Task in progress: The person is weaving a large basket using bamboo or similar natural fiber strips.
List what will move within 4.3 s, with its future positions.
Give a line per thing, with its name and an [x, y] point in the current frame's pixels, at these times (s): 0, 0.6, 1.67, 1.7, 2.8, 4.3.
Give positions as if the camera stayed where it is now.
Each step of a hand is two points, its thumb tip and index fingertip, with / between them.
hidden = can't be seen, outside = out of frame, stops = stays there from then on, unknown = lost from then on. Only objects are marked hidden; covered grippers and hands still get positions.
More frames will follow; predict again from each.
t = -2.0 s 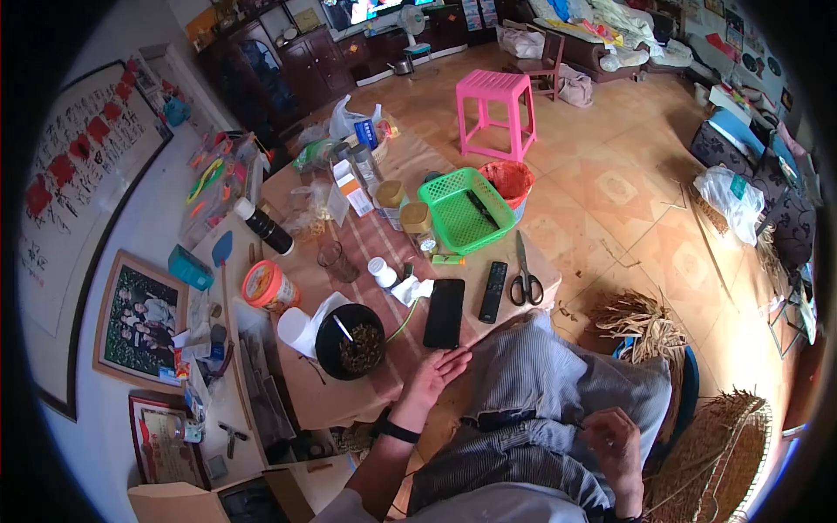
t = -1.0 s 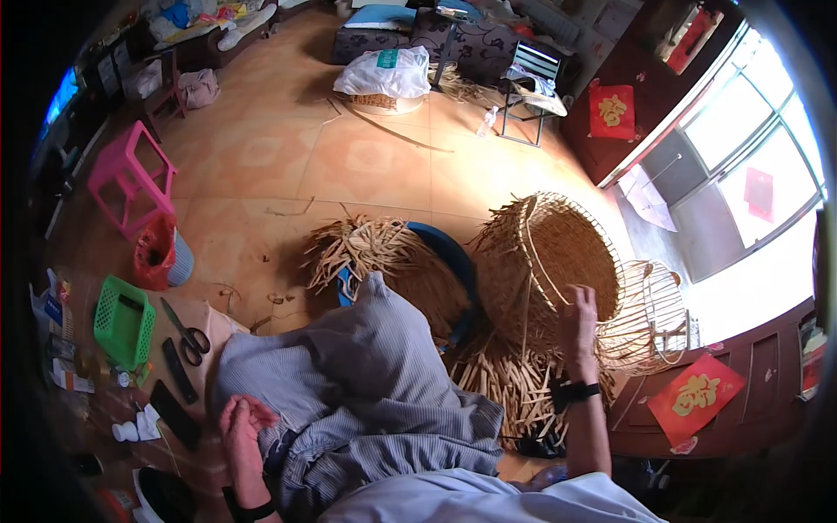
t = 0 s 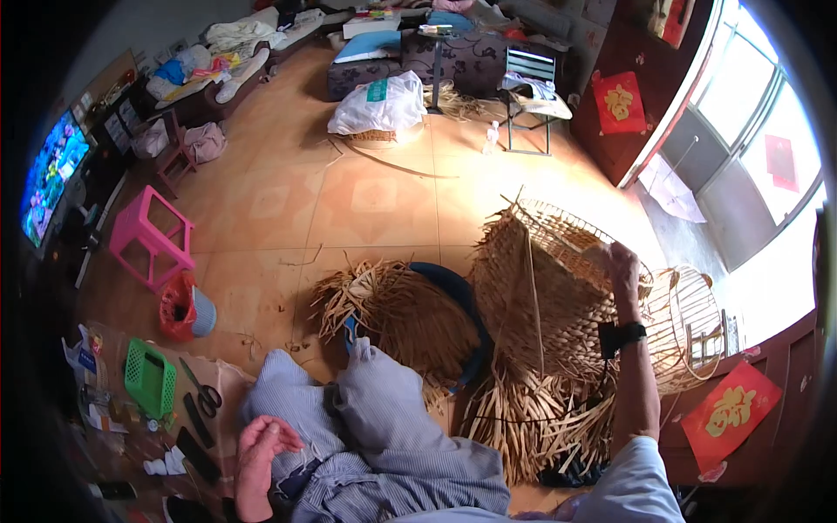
large woven straw basket: [549, 288] [473, 308] [384, 294] [387, 294] [379, 325] [381, 337]
left hand: [272, 424]/[284, 429] [291, 397]/[302, 402] [327, 297]/[329, 278] [329, 296]/[331, 277] [318, 313]/[310, 318] [364, 375]/[367, 365]
right hand: [600, 248]/[606, 260] [582, 199]/[585, 221] [470, 228]/[482, 236] [469, 232]/[481, 241] [443, 277]/[463, 285] [396, 437]/[401, 430]

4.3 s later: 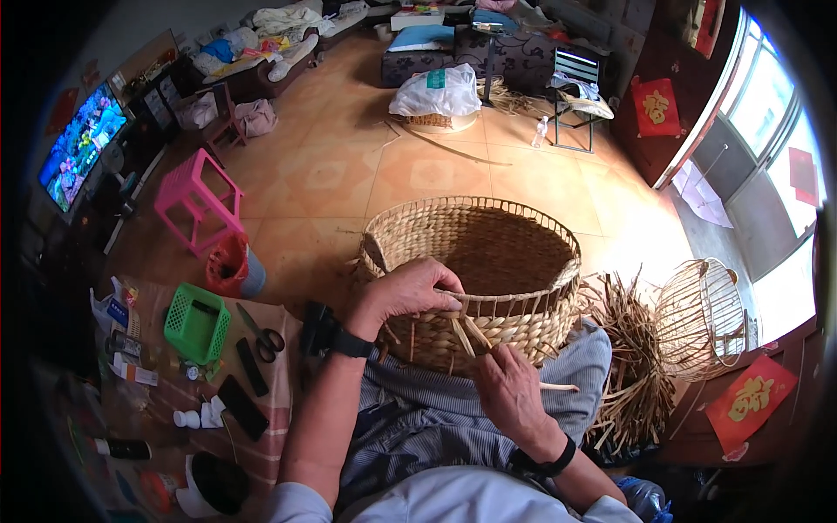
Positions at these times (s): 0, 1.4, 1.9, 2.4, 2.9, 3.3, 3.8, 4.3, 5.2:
left hand: [455, 311]/[456, 304] [475, 317]/[462, 304] [472, 293]/[473, 304] [484, 308]/[485, 307] [475, 299]/[473, 303] [473, 283]/[461, 271] [470, 311]/[470, 296] [462, 321]/[480, 300] [446, 318]/[447, 303]
right hand: [478, 376]/[485, 366] [497, 334]/[512, 345] [485, 324]/[491, 324] [488, 319]/[491, 317] [497, 276]/[506, 280] [472, 295]/[481, 297] [542, 195]/[540, 192] [533, 319]/[530, 309] [464, 343]/[470, 321]

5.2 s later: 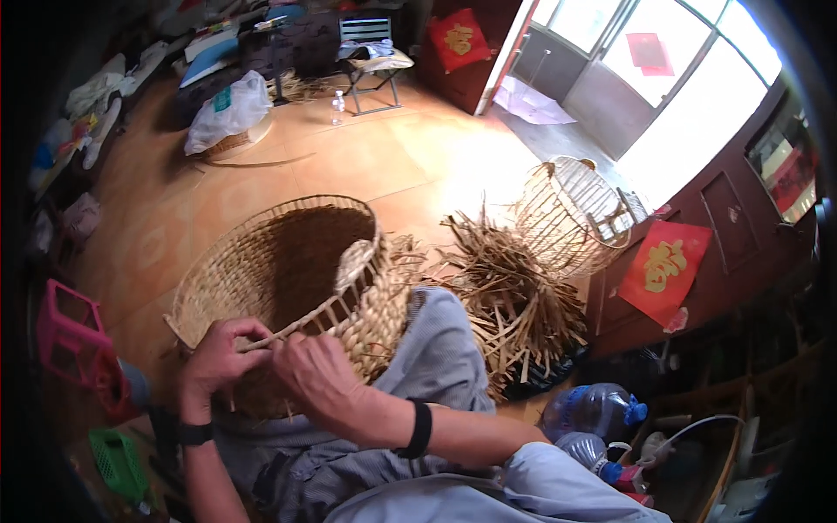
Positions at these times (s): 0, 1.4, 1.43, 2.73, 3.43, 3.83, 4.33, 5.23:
large woven straw basket: [288, 301] [277, 306] [275, 306] [278, 303] [287, 297] [273, 307] [279, 302] [272, 308]
left hand: [272, 357]/[268, 341] [289, 348]/[296, 340] [289, 348]/[295, 339] [312, 315]/[320, 309] [303, 301]/[302, 299] [299, 311]/[274, 295] [311, 323]/[284, 309] [297, 328]/[290, 308]
right hand: [292, 378]/[284, 355] [312, 353]/[325, 346] [312, 348]/[325, 341] [319, 325]/[331, 329] [310, 300]/[320, 291] [305, 296]/[320, 290] [322, 290]/[332, 286] [302, 231]/[309, 232]

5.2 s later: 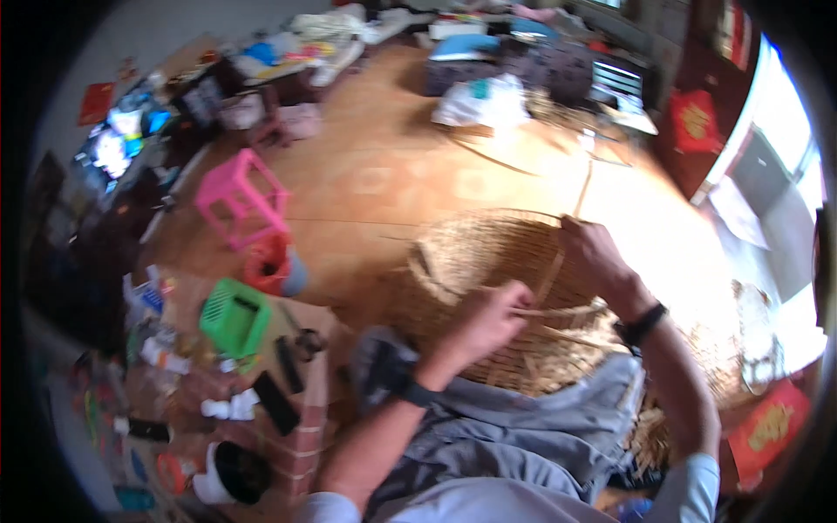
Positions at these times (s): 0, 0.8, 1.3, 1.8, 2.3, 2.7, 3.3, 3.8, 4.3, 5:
large woven straw basket: [513, 294] [521, 296] [533, 298] [541, 294] [542, 294] [547, 302] [549, 301] [553, 301] [546, 297] [551, 301]
tied bundle of light tan straw strips: hidden hidden hidden [639, 387] [639, 387] [639, 387] [639, 387] [625, 378] [634, 356] [659, 374]
left hand: [525, 320]/[527, 302] [526, 331]/[533, 324] [523, 332]/[527, 321] [501, 330]/[500, 318] [497, 329]/[494, 321] [485, 322]/[482, 312] [486, 330]/[484, 315] stops
right hand: [567, 247]/[570, 251] [558, 345]/[555, 329] [534, 358]/[536, 334] [517, 349]/[523, 342] [589, 395]/[596, 384] [661, 382]/[662, 388] [564, 451]/[572, 450] [550, 418]/[557, 420] [601, 397]/[598, 396] [628, 401]/[632, 398]

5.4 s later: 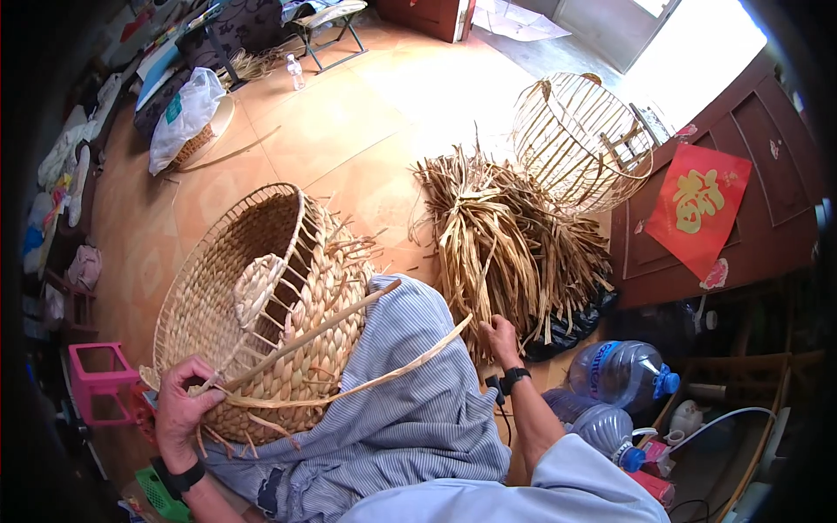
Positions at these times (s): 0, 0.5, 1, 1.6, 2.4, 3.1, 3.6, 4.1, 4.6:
large woven straw basket: [259, 309] [255, 312] [227, 327] [221, 338] [222, 343] stops
single flat straw strip: hidden hidden hidden [514, 320] [310, 370] [294, 367] [306, 366] [305, 352] [301, 355]
left hand: [226, 398]/[212, 388] [224, 394]/[212, 382] [192, 368]/[224, 377] [239, 381]/[237, 368] [249, 372]/[245, 356] [244, 376]/[244, 361] [243, 375]/[239, 357] [245, 378]/[243, 357] [247, 377]/[246, 356]
right hand: [484, 321]/[490, 322] [492, 318]/[495, 315] [453, 315]/[451, 317] [522, 333]/[523, 337] [293, 374]/[299, 369] [281, 371]/[287, 365] [313, 378]/[311, 360] [279, 393]/[271, 381] [259, 351]/[266, 348]

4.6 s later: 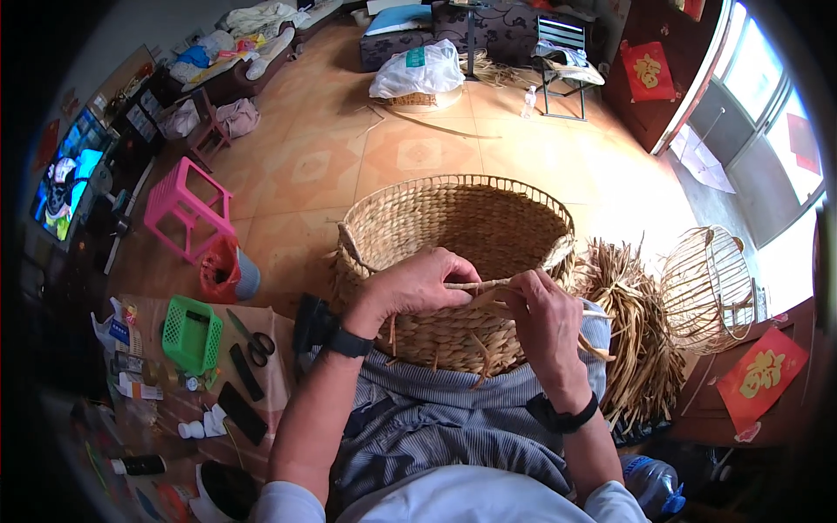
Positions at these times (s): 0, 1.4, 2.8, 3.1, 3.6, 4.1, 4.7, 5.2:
single flat straw strip: [543, 314] [500, 356] [538, 335] [551, 332] [549, 330] [540, 322] [548, 326] [541, 326]
left hand: [472, 305]/[474, 290] [469, 267]/[459, 258] [487, 314]/[496, 292] [492, 309]/[497, 298] [502, 309]/[496, 294] [493, 307]/[489, 294] [493, 310]/[487, 297] [488, 316]/[476, 299]
right hand: [507, 292]/[520, 293] [484, 269]/[489, 269] [545, 300]/[546, 288] [513, 319]/[515, 303] [516, 324]/[517, 313] [552, 346]/[568, 341] [635, 321]/[639, 312] [600, 322]/[604, 313]

